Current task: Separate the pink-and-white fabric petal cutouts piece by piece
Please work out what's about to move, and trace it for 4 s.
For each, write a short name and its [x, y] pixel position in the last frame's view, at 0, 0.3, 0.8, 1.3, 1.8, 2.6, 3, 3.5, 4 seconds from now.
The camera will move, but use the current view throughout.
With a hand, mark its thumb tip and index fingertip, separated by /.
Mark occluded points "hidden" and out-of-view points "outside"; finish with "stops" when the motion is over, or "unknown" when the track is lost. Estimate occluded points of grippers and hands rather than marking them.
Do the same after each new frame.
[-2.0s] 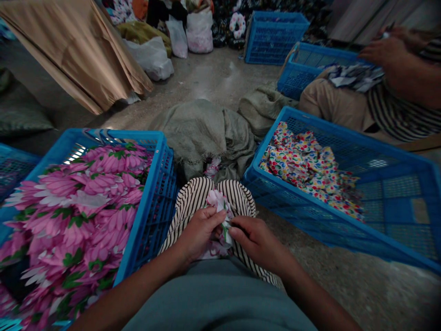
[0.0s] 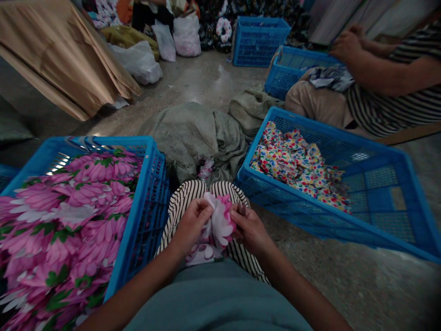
pink-and-white fabric petal cutout: [220, 219] [210, 219] [208, 219] [139, 205] [45, 186] [45, 186] [45, 186] hidden hidden
pink-and-white fabric petal cutout: hidden hidden hidden hidden [220, 219] [216, 222] [216, 230] [213, 234] [214, 236]
small dark thread snips: [240, 210] [243, 209] [247, 209] [251, 209] [235, 210] [240, 209] [235, 211] [236, 212] [229, 217]
left hand: [213, 211]/[212, 207] [216, 212]/[218, 212] [196, 200]/[208, 209] [100, 176]/[120, 172] [219, 230]/[226, 213] [209, 206]/[215, 204] [213, 211]/[214, 210] [216, 213]/[219, 217] [214, 212]/[217, 216]
right hand: [230, 212]/[231, 219] [223, 218]/[222, 225] [224, 222]/[224, 231] [241, 208]/[243, 218] [225, 212]/[229, 219] [230, 212]/[231, 215] [225, 214]/[229, 219] [226, 211]/[229, 219] [231, 223]/[225, 227]

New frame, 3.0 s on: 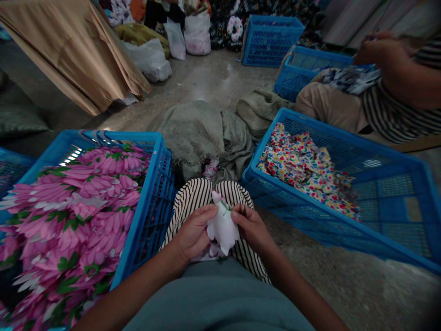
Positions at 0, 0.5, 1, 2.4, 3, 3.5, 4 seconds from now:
pink-and-white fabric petal cutout: [223, 228] [220, 233] [221, 234] [223, 223] [218, 225] [219, 216] [220, 214]
small dark thread snips: [242, 211] [244, 212] [236, 217] [248, 227] [240, 233] [223, 229] [222, 225]
left hand: [221, 210]/[222, 208] [224, 211]/[226, 216] [222, 210]/[224, 214] [212, 222]/[218, 227] [211, 225]/[213, 230] [216, 219]/[212, 219] [216, 217]/[210, 214]
right hand: [232, 213]/[235, 219] [234, 210]/[236, 219] [238, 222]/[232, 226] [238, 227]/[237, 227] [243, 236]/[234, 237] [224, 234]/[221, 243] [222, 233]/[219, 237]

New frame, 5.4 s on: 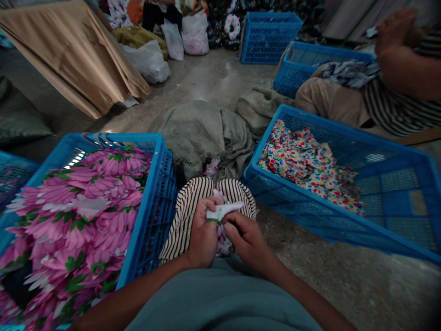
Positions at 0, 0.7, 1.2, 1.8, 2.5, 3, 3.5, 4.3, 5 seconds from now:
pink-and-white fabric petal cutout: [222, 211] [221, 211] [222, 212] [223, 212] [224, 212] [225, 209] [231, 209] [233, 214] [231, 215]
small dark thread snips: [225, 222] [224, 221] [225, 221] [225, 222] hidden hidden [230, 220] [230, 224] [243, 217]
left hand: [220, 214]/[215, 213] [219, 215]/[214, 211] [219, 214]/[215, 212] [220, 216]/[215, 212] [222, 214]/[218, 213] [222, 210]/[217, 207] [226, 209]/[225, 196] [229, 212]/[227, 199] [227, 210]/[224, 204]
right hand: [226, 226]/[221, 227] [222, 228]/[217, 224] [224, 228]/[219, 226] [222, 230]/[217, 226] [224, 224]/[222, 231] [226, 226]/[220, 224] [229, 225]/[226, 229] [229, 229]/[228, 236] [242, 221]/[235, 227]

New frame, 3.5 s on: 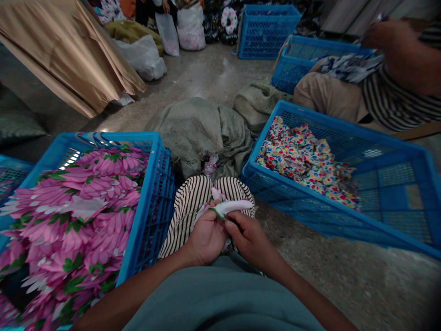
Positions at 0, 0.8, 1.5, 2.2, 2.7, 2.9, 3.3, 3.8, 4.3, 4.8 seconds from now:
pink-and-white fabric petal cutout: [229, 208] [231, 214] [230, 213] [233, 213] [234, 223] [236, 223] [234, 212] [229, 204] [228, 208] [216, 207]
small dark thread snips: [228, 219] [228, 223] [241, 215] [255, 207] hidden hidden hidden hidden hidden hidden
left hand: [224, 208]/[223, 194] [227, 211]/[225, 198] [225, 208]/[222, 203] [221, 207]/[219, 204] [234, 212]/[234, 222] [236, 216]/[235, 222] [233, 212]/[231, 214] [229, 214]/[230, 212] [218, 200]/[214, 199] [209, 193]/[210, 200]
right hand: [227, 224]/[224, 228] [227, 228]/[226, 235] [240, 220]/[233, 226] [244, 210]/[244, 211] [238, 212]/[241, 220] [238, 211]/[241, 220] [242, 211]/[240, 218] [224, 222]/[226, 207] [245, 202]/[244, 213] [233, 210]/[226, 204]

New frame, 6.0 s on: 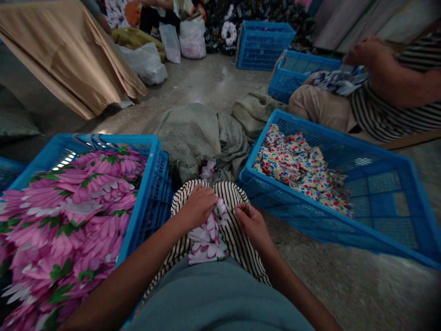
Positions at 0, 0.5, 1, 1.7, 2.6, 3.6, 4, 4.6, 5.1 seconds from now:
pink-and-white fabric petal cutout: [214, 213] [223, 221] [218, 223] [221, 213] [222, 214] [215, 246] stops
small dark thread snips: hidden hidden hidden hidden hidden [238, 221] [245, 223] [247, 224] [249, 225]
left hand: [215, 205]/[219, 208] [219, 204]/[219, 203] [220, 206]/[221, 211] [216, 204]/[216, 202] [214, 216]/[214, 209] [225, 222]/[226, 218] [223, 220]/[225, 217] [233, 233]/[231, 232] [231, 230]/[230, 227]
right hand: [236, 209]/[236, 212] [234, 210]/[232, 214] [230, 209]/[234, 218] [236, 209]/[232, 211] [234, 227]/[226, 223] [232, 223]/[226, 222] [238, 224]/[237, 223] [235, 223]/[237, 231] [240, 228]/[239, 222]

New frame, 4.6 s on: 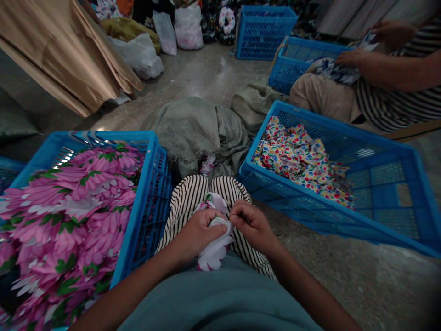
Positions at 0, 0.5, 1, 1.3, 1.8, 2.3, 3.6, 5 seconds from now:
pink-and-white fabric petal cutout: [216, 243] [216, 240] [216, 238] [216, 240] [217, 243] [218, 242] [220, 232] [224, 240]
small dark thread snips: [245, 218] [247, 219] [239, 220] [237, 217] [234, 217] [234, 217] [239, 211] [240, 212]
left hand: [230, 227]/[229, 226] [228, 224]/[228, 221] [224, 218]/[226, 211] [226, 220]/[226, 215] [229, 224]/[228, 221] [230, 225]/[229, 221] [220, 211]/[216, 208] [225, 216]/[225, 213]
right hand: [232, 217]/[235, 225] [238, 222]/[237, 216] [240, 227]/[233, 222] [236, 224]/[231, 218] [234, 224]/[230, 218] [235, 224]/[231, 219] [244, 215]/[237, 213] [241, 217]/[233, 213]

